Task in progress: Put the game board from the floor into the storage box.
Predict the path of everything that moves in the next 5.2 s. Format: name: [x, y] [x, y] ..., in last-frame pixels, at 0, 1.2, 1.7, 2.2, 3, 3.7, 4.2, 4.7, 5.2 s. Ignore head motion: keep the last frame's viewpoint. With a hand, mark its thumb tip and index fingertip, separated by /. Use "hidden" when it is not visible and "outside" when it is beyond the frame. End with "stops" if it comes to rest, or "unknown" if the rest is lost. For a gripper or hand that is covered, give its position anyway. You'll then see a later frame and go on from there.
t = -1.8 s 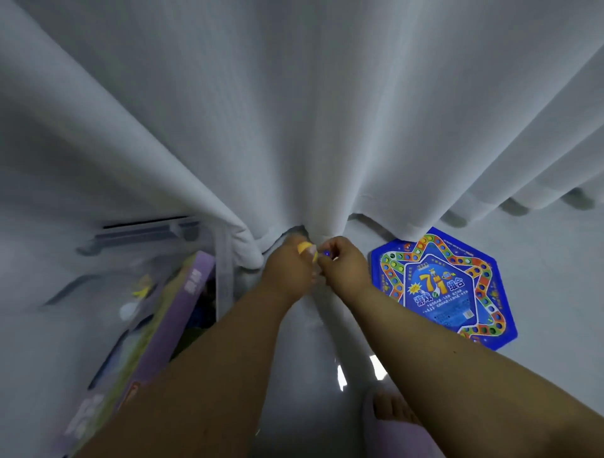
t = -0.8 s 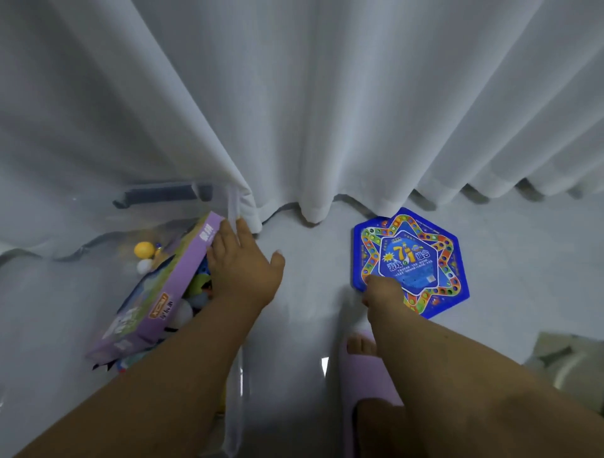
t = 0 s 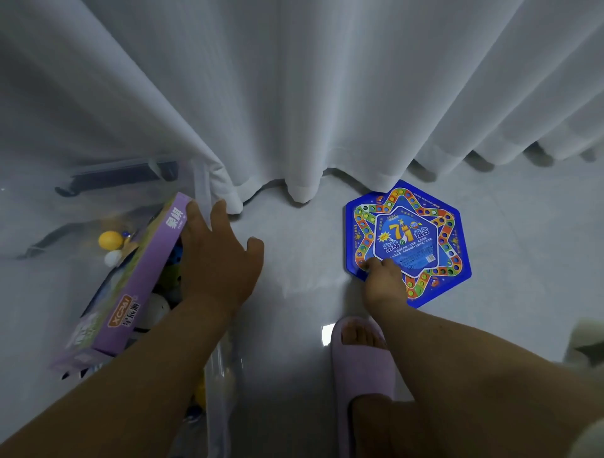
blue hexagonal game board: [407, 243] [369, 249] [329, 256] [329, 251] [324, 226] [180, 353] outside outside outside
left hand: [250, 236]/[220, 200] [255, 230]/[226, 196] [254, 229]/[225, 198] [256, 234]/[228, 203] [295, 252]/[269, 260] [155, 306]/[84, 313] [55, 412]/[34, 402] [127, 347]/[97, 314] outside
right hand: [370, 273]/[371, 259] [351, 300]/[355, 281] [336, 330]/[333, 300] [327, 290]/[344, 272] [370, 221]/[369, 241] [307, 236]/[318, 258] [121, 314]/[167, 260] [122, 328]/[138, 263] [72, 345]/[97, 279]

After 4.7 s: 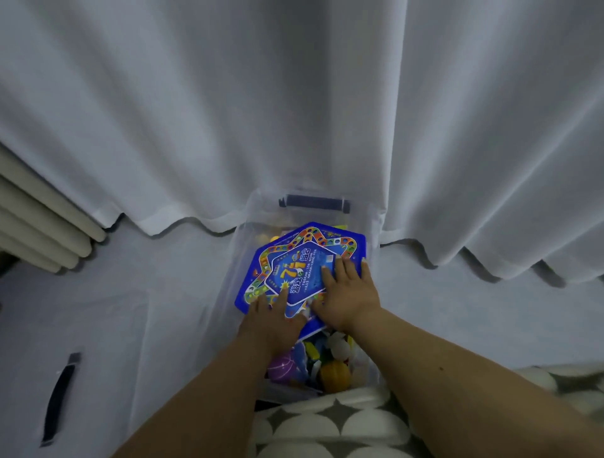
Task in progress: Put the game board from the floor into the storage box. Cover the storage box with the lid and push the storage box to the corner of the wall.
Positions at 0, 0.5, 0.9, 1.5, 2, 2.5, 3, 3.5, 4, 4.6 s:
blue hexagonal game board: [302, 273] [276, 289] [179, 343] [179, 343] [235, 340] [172, 317] [163, 300] [172, 296] [189, 294] [199, 294]
clear plastic storage box: [300, 302] [300, 302] [304, 298] [265, 313] [256, 326] [205, 333] [192, 324] [184, 323] stops
clear lid with black handle: [61, 397] [61, 397] [61, 397] [61, 397] [61, 397] [61, 397] [40, 407] [79, 400] [90, 404] outside
small yellow ball: [276, 239] [276, 239] [276, 239] [276, 239] [222, 264] [182, 271] [132, 280] hidden hidden hidden
left hand: [301, 312]/[282, 284] [219, 272]/[209, 261] [104, 347]/[99, 352] [150, 344]/[143, 340] [184, 372]/[174, 354] [81, 381]/[68, 369] [57, 423]/[42, 425] [89, 406]/[79, 410] [96, 415]/[86, 414] outside
right hand: [307, 297]/[322, 260] [287, 293]/[304, 260] [177, 343]/[218, 303] [160, 426]/[159, 370] [307, 281]/[325, 279] [243, 290]/[273, 269] [203, 297]/[230, 271] [194, 313]/[220, 283] [195, 314]/[222, 283] [206, 276]/[217, 270]

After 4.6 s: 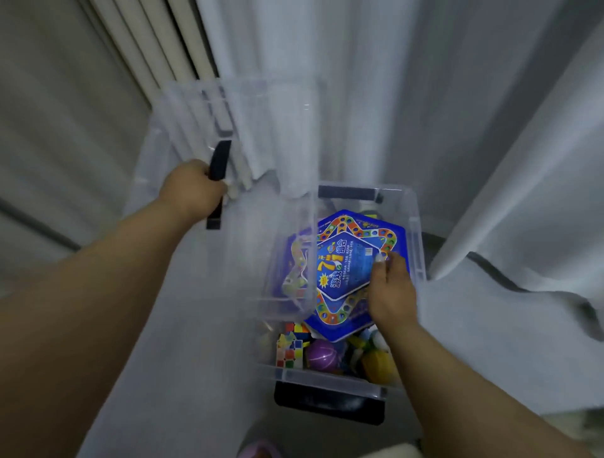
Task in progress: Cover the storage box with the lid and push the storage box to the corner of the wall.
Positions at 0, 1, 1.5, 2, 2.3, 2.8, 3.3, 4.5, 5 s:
blue hexagonal game board: [342, 267] [342, 267] [316, 282] [292, 284] [294, 284] [294, 281] [293, 280] hidden hidden
clear plastic storage box: [338, 295] [346, 301] [307, 298] [292, 299] [288, 296] [289, 293] [285, 292] hidden hidden
clear lid with black handle: [225, 189] [385, 270] [336, 289] [261, 316] [247, 303] [256, 287] [265, 276] hidden hidden
left hand: [230, 179]/[217, 183] [350, 265]/[335, 256] [287, 259]/[284, 250] [185, 315]/[176, 342] [182, 316]/[160, 324] [182, 316]/[172, 343] [180, 313]/[168, 334] unknown
right hand: [380, 256]/[383, 253] [417, 259]/[422, 273] [342, 323]/[333, 335] [333, 312]/[351, 334] [362, 239]/[391, 228] [361, 233]/[386, 240] [366, 229]/[382, 233] unknown

